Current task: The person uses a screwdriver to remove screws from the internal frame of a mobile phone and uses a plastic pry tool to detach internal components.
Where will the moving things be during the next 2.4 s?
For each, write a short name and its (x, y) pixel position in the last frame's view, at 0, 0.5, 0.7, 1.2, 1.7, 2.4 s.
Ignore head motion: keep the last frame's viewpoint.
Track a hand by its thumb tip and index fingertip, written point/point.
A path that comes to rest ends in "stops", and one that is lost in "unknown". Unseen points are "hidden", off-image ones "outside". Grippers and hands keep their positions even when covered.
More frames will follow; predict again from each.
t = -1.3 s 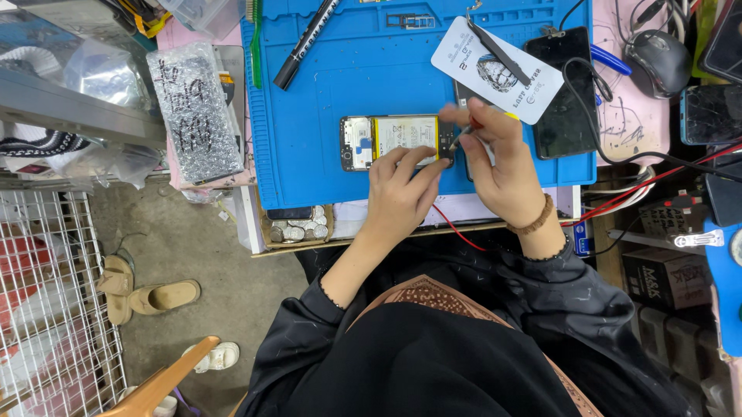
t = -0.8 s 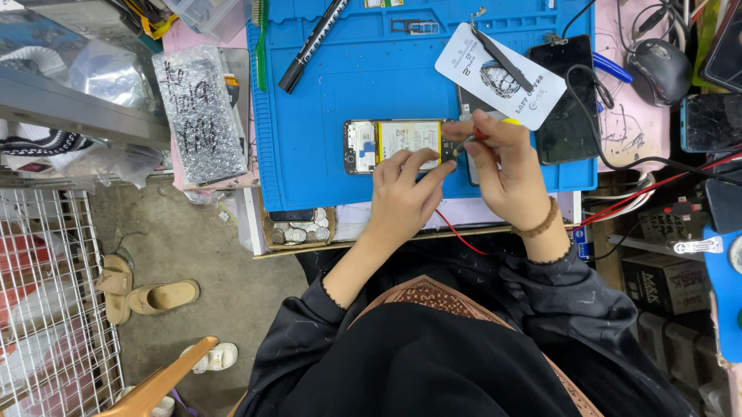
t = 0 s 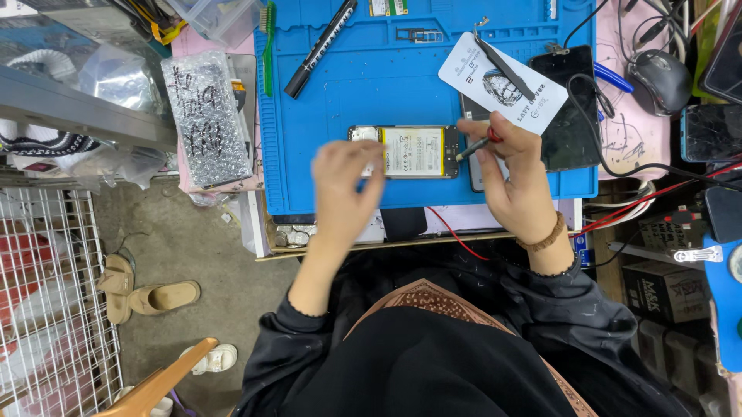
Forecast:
precision screwdriver with red cap: (477, 146) (475, 144) (487, 145) (482, 145) (502, 142) (458, 228)
left hand: (378, 166)/(384, 151) (333, 118)/(330, 110) (334, 115)/(331, 114) (345, 119)/(336, 117) (351, 126)/(345, 117) (404, 186)/(396, 179)
right hand: (481, 157)/(500, 127) (478, 157)/(491, 125) (477, 141)/(515, 109) (479, 150)/(503, 119) (498, 150)/(539, 118) (453, 223)/(495, 248)

